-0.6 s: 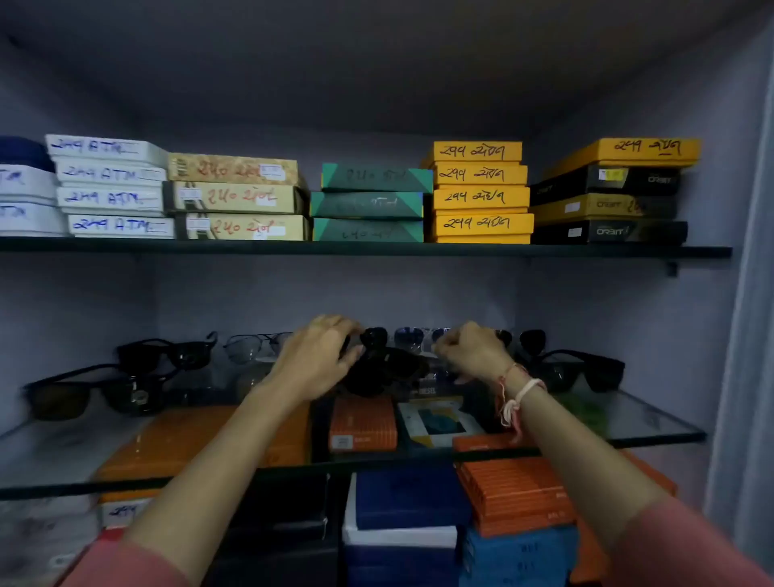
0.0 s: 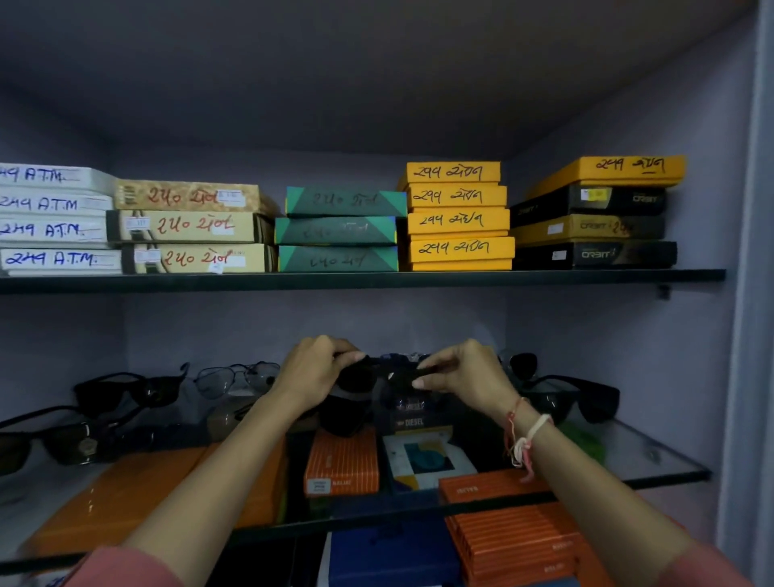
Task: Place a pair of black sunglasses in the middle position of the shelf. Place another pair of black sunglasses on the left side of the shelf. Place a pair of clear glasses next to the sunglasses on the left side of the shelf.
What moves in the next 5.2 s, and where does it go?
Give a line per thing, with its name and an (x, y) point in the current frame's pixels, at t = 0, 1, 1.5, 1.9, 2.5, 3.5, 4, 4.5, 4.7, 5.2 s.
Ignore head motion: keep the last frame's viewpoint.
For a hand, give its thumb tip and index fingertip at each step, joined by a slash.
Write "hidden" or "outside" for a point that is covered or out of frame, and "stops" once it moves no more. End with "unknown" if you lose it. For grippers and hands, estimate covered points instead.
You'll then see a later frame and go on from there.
dark-lensed sunglasses: (381, 378) (448, 405) (453, 411) (470, 404) stops
black thick-framed sunglasses: (329, 414) (329, 414) (329, 414) (314, 411) (286, 406) (345, 417) stops
brown-tinted sunglasses: (248, 418) (248, 418) (248, 418) hidden hidden hidden (222, 414) (217, 401) stops
left hand: (361, 352)/(358, 352) (402, 382)/(395, 393) (410, 384)/(390, 394) (283, 389)/(266, 391) (248, 366)/(242, 380) (296, 394)/(278, 398) (247, 404)/(221, 396) (190, 357)/(192, 370) (187, 351)/(185, 353) (183, 374)/(167, 382)
right hand: (413, 387)/(417, 371) (487, 373)/(501, 373) (469, 377)/(489, 368) (371, 388)/(375, 419) (297, 390)/(307, 400) (369, 382)/(392, 383) (335, 362)/(378, 369) (252, 369)/(260, 354) (238, 367)/(249, 364) (254, 362)/(264, 351)

